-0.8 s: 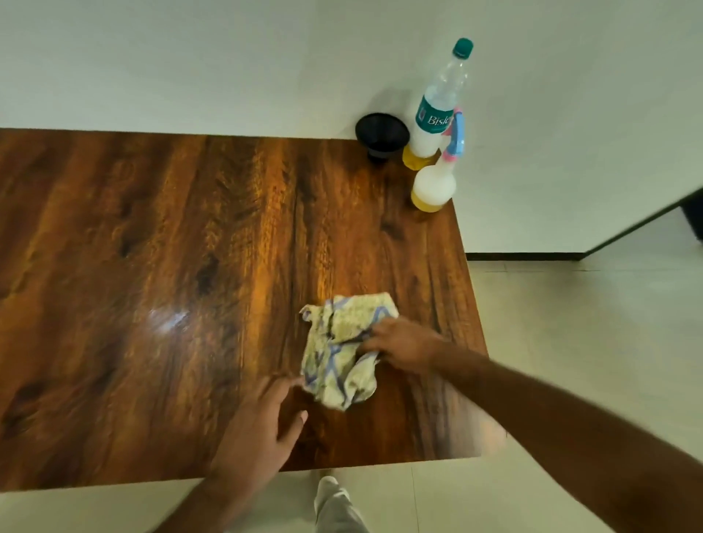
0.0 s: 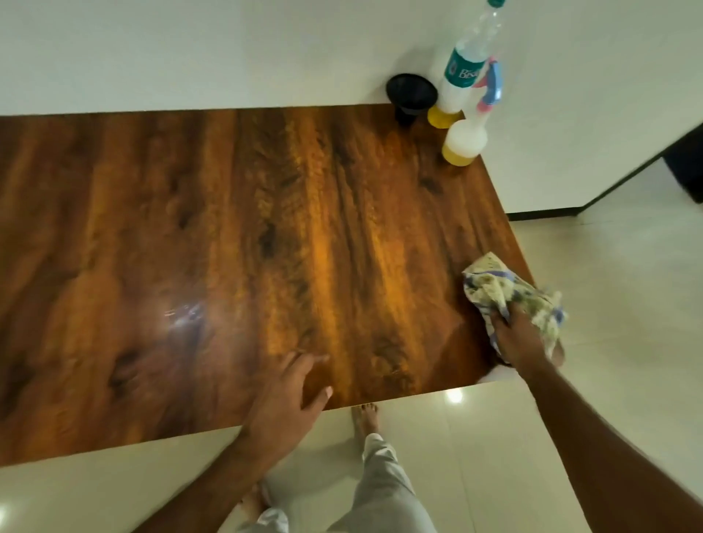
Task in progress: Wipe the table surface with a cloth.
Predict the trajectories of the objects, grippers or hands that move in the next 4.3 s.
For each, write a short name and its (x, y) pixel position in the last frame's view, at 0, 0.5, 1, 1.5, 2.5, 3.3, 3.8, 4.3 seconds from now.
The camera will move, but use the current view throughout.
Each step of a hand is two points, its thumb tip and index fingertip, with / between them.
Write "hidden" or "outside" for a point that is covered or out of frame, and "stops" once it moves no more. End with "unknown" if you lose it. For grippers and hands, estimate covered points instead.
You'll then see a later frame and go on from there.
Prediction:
yellowish cloth with blue stripes: (513, 300) (190, 312) outside (205, 416) (507, 407) (285, 366) (414, 285) (479, 173)
left hand: (330, 387)/(325, 355) (6, 532)/outside outside (117, 479)/(97, 451) (355, 429)/(360, 392) (287, 314)/(293, 302) (385, 248)/(384, 241) (456, 196)/(459, 178)
right hand: (491, 312)/(498, 305) (149, 321)/(186, 305) outside (240, 431)/(224, 430) (526, 417)/(512, 408) (340, 401)/(347, 352) (478, 278)/(473, 264) (514, 201)/(514, 187)

